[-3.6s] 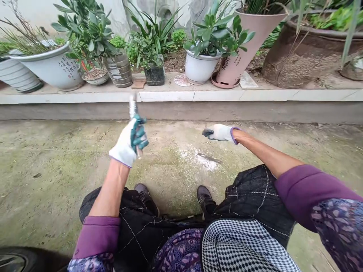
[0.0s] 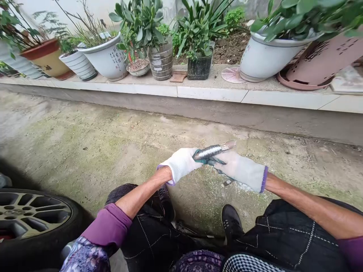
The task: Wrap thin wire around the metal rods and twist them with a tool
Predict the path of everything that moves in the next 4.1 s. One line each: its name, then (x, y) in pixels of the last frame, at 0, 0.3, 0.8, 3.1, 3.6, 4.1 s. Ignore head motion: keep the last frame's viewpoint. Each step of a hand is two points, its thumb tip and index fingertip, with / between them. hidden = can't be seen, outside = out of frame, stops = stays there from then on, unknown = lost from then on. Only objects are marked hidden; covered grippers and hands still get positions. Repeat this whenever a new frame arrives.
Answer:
wooden stick wound with thin silver wire: (201, 154) (211, 165) (205, 146) (209, 153) (211, 159) (214, 143)
bundle of thin dark metal rods: (228, 182) (242, 178) hidden hidden (222, 211) hidden
left hand: (204, 165)/(202, 161) (205, 168)/(206, 167) (212, 157)/(209, 155) (206, 160)/(204, 158) (200, 160)/(203, 160) (216, 156)/(215, 147)
right hand: (210, 164)/(205, 164) (230, 165)/(229, 168) (223, 165)/(218, 170) (219, 159)/(214, 162) (217, 161)/(218, 160) (231, 152)/(226, 154)

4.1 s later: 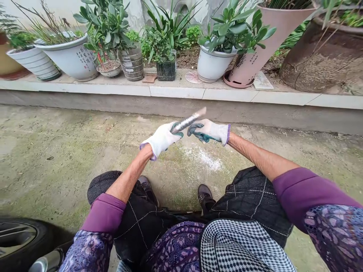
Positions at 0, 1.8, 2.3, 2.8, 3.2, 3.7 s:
wooden stick wound with thin silver wire: (179, 127) (70, 122) (102, 110) (175, 119) (160, 121) (175, 135)
bundle of thin dark metal rods: hidden (225, 151) (210, 155) (201, 152) (206, 156) (206, 155)
left hand: (181, 137)/(181, 131) (40, 107)/(71, 117) (102, 96)/(111, 107) (179, 120)/(185, 125) (167, 124)/(169, 126) (180, 142)/(177, 139)
right hand: (192, 133)/(189, 136) (245, 119)/(244, 119) (233, 126)/(231, 121) (172, 130)/(170, 132) (187, 136)/(185, 139) (196, 129)/(193, 131)

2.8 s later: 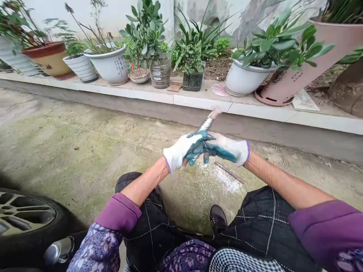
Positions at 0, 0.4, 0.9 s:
wooden stick wound with thin silver wire: (201, 132) (183, 131) (196, 146)
bundle of thin dark metal rods: (229, 173) (234, 178) (233, 176)
left hand: (206, 134)/(211, 139) (191, 135)/(191, 137) (202, 155)/(198, 152)
right hand: (198, 143)/(194, 144) (214, 152)/(210, 154) (223, 145)/(219, 146)

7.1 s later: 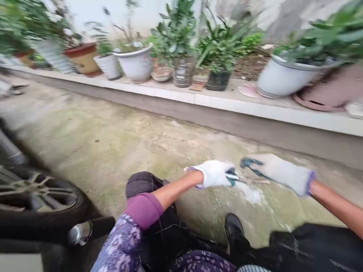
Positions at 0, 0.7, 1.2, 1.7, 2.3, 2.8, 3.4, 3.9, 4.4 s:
wooden stick wound with thin silver wire: (230, 177) (217, 155) (219, 148) (213, 151) (216, 146) (220, 154) (216, 151) (224, 159) (215, 154)
bundle of thin dark metal rods: hidden (257, 181) (254, 173) (258, 176) (252, 180) (247, 183) hidden hidden (239, 184)
left hand: (230, 183)/(230, 176) (223, 160)/(222, 154) (232, 160)/(229, 152) (218, 157)/(219, 152) (227, 152)/(223, 146) (232, 156)/(234, 149) (221, 158)/(220, 146) (237, 175)/(228, 168) (225, 164)/(221, 157)

